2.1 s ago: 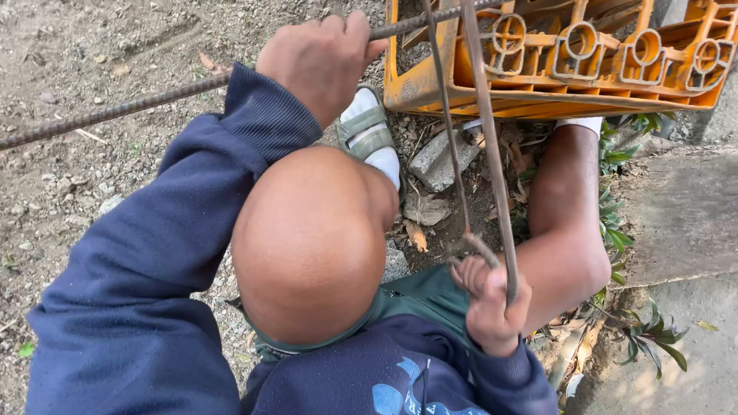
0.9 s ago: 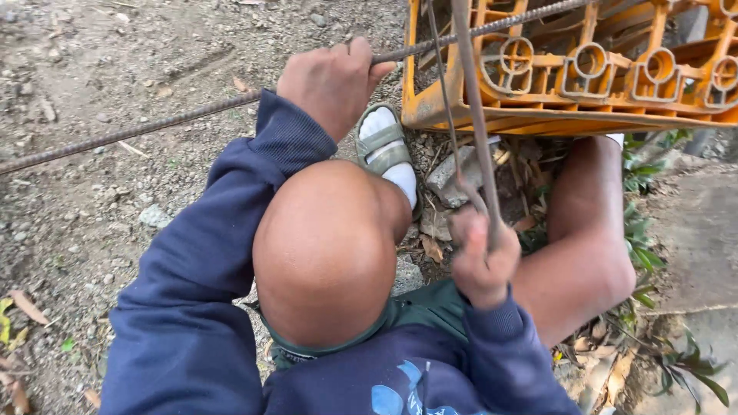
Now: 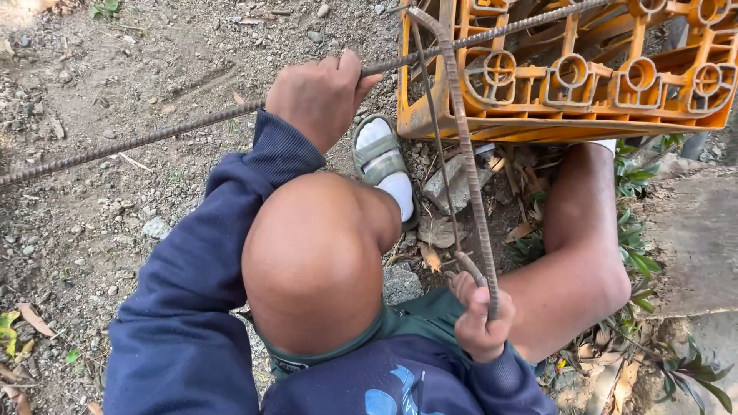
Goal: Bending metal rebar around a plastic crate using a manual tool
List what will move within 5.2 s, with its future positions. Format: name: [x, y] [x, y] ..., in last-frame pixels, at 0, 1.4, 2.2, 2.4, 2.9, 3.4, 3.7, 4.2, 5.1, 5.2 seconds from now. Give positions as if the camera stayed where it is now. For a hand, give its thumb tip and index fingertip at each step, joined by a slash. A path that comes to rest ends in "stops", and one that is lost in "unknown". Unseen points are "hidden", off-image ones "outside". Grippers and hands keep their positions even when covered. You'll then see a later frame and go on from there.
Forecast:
hacksaw with bent rebar frame: [468, 156] [478, 156] [479, 140] [464, 59] [480, 132] [475, 153] [458, 77] [472, 155] stops
right hand: [480, 289]/[467, 312] [491, 296]/[483, 318] [489, 271]/[475, 297] [471, 165]/[455, 196] [485, 260]/[479, 285] [482, 294]/[478, 316] [462, 181]/[443, 214] [487, 285]/[476, 309] [480, 296]/[473, 318] [487, 293]/[475, 318]

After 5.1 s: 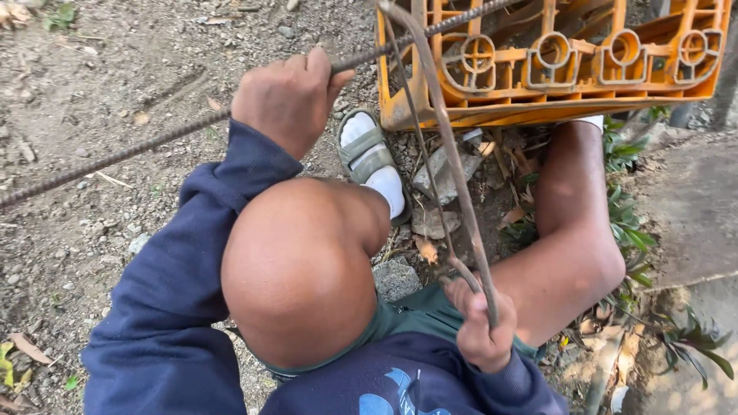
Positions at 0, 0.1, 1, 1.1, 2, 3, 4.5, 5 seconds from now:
hacksaw with bent rebar frame: [453, 159] [457, 156] [443, 83] [438, 57] [434, 63] [455, 136] [448, 70] [464, 126]
left hand: [348, 63]/[309, 77] [348, 64]/[311, 78] [346, 66]/[315, 68] [348, 66]/[313, 77] [347, 64]/[312, 72] [346, 66]/[309, 58] [351, 71]/[320, 83] [352, 70]/[320, 82]
right hand: [474, 296]/[468, 319] [480, 293]/[470, 318] [462, 228]/[454, 242] [449, 169]/[440, 191] [449, 175]/[441, 207] [477, 273]/[465, 297] [471, 195]/[434, 172] [494, 277]/[472, 287]

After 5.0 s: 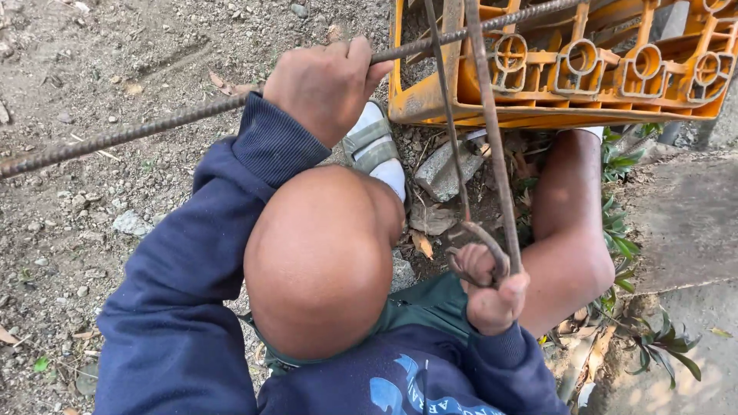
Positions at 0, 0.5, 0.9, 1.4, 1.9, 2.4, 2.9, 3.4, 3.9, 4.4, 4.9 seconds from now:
hacksaw with bent rebar frame: [491, 124] [477, 102] [479, 79] [485, 131] [476, 93] [480, 40] [481, 95] [479, 56] [480, 109] [480, 117] [475, 44]
right hand: [512, 277]/[485, 286] [494, 243]/[450, 211] [477, 210]/[446, 174] [506, 293]/[475, 298] [497, 245]/[453, 202] [489, 165]/[443, 140] [492, 249]/[448, 212] [510, 188]/[465, 206] [491, 254]/[455, 220] [496, 274]/[472, 286] [496, 167]/[447, 173]

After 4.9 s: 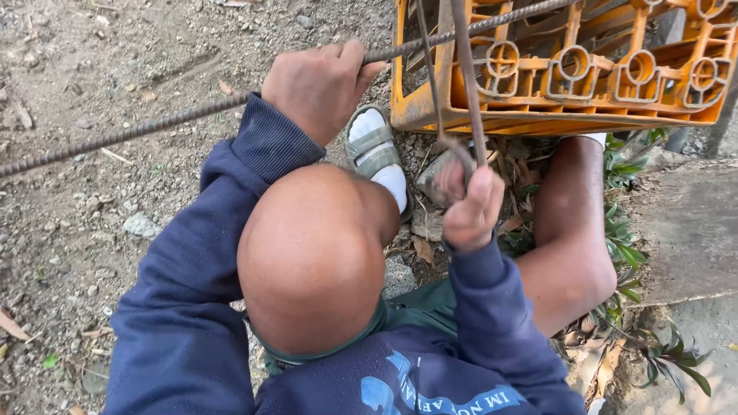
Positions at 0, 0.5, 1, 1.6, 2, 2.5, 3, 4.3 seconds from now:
hacksaw with bent rebar frame: [464, 52] [471, 84] [479, 141] [465, 38] [468, 109] [469, 57] [484, 123] [479, 110]
right hand: [486, 170]/[439, 177] [481, 234]/[470, 241] [495, 295]/[477, 305] [500, 138]/[469, 178] [491, 258]/[460, 271] [484, 161]/[455, 187] [492, 272]/[476, 288] [489, 258]/[469, 275]

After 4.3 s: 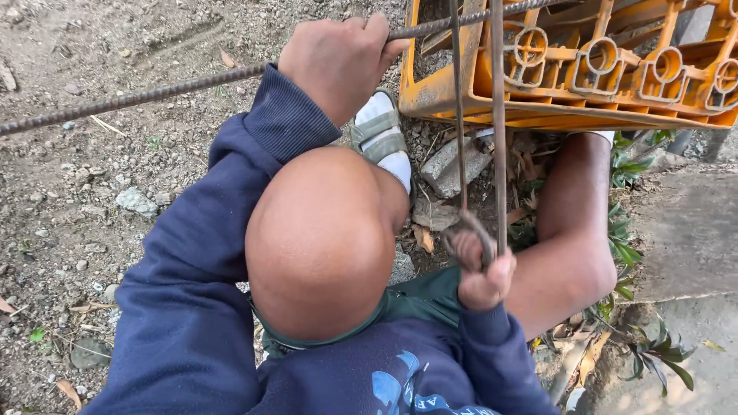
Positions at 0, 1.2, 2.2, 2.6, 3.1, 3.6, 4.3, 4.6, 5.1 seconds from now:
hacksaw with bent rebar frame: [498, 104] [504, 30] [497, 82] [496, 94] [506, 27] [498, 124] [496, 109] [504, 89] [499, 110]
right hand: [497, 256]/[475, 272] [521, 136]/[487, 171] [497, 222]/[475, 242] [489, 249]/[474, 268] [513, 151]/[477, 176] [503, 279]/[478, 288] [490, 263]/[476, 274] [495, 234]/[481, 248] [494, 264]/[479, 278]

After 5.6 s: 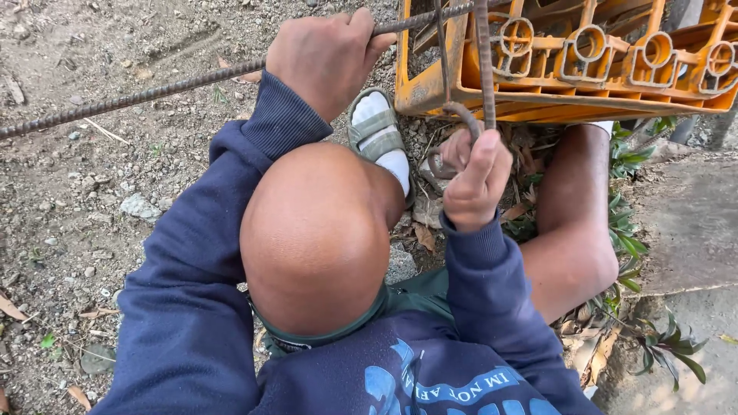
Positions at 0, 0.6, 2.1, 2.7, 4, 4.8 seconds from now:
hacksaw with bent rebar frame: [483, 37] [483, 63] [484, 57] [487, 68] [478, 125] [479, 56]
left hand: [388, 26]/[350, 38] [388, 29]/[350, 38] [384, 25]/[351, 35] [390, 29]/[364, 31] stops
right hand: [495, 137]/[465, 164] [488, 195]/[466, 214] [494, 162]/[455, 134] [496, 178]/[470, 206] [487, 276]/[465, 286] [489, 151]/[447, 135]

